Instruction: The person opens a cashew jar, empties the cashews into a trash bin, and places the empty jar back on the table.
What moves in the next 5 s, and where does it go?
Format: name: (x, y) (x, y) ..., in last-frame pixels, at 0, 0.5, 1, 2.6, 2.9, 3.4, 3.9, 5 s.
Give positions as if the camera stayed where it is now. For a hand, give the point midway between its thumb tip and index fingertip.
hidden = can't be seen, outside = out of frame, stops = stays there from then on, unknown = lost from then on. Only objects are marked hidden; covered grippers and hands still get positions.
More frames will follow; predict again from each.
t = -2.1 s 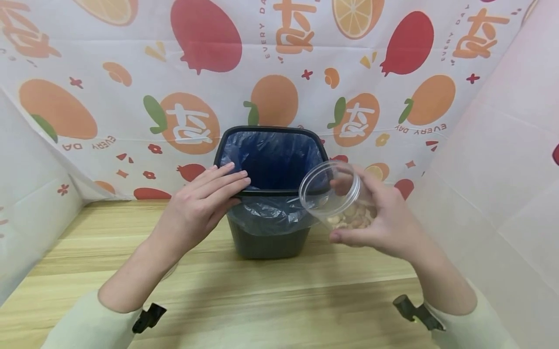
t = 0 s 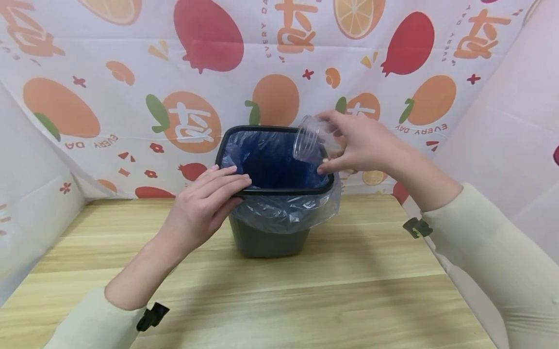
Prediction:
clear plastic jar: (321, 142) (319, 141) (316, 141) hidden (310, 142) (307, 139) (306, 138) (301, 134)
bunch of cashews: (335, 155) (331, 152) (326, 151) hidden (312, 152) (308, 151) (303, 155) (307, 151)

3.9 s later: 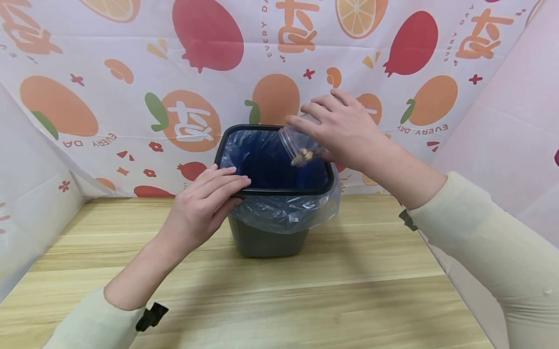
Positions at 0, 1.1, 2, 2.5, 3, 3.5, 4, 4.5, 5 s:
clear plastic jar: (306, 139) (301, 135) (302, 133) (302, 134) (320, 138) (338, 138) (353, 163) (360, 187) (354, 216)
right hand: (289, 140) (280, 139) (281, 129) (283, 126) (299, 139) (315, 139) (331, 158) (342, 179) (337, 210)

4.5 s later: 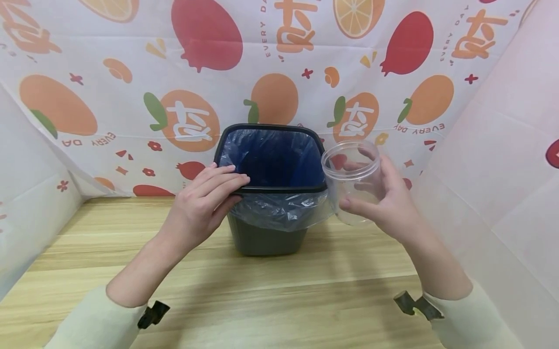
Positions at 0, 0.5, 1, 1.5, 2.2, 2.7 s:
clear plastic jar: (353, 182) (347, 211) (330, 231) (312, 244) (288, 263) (277, 278)
right hand: (335, 174) (330, 204) (314, 225) (296, 238) (274, 261) (264, 275)

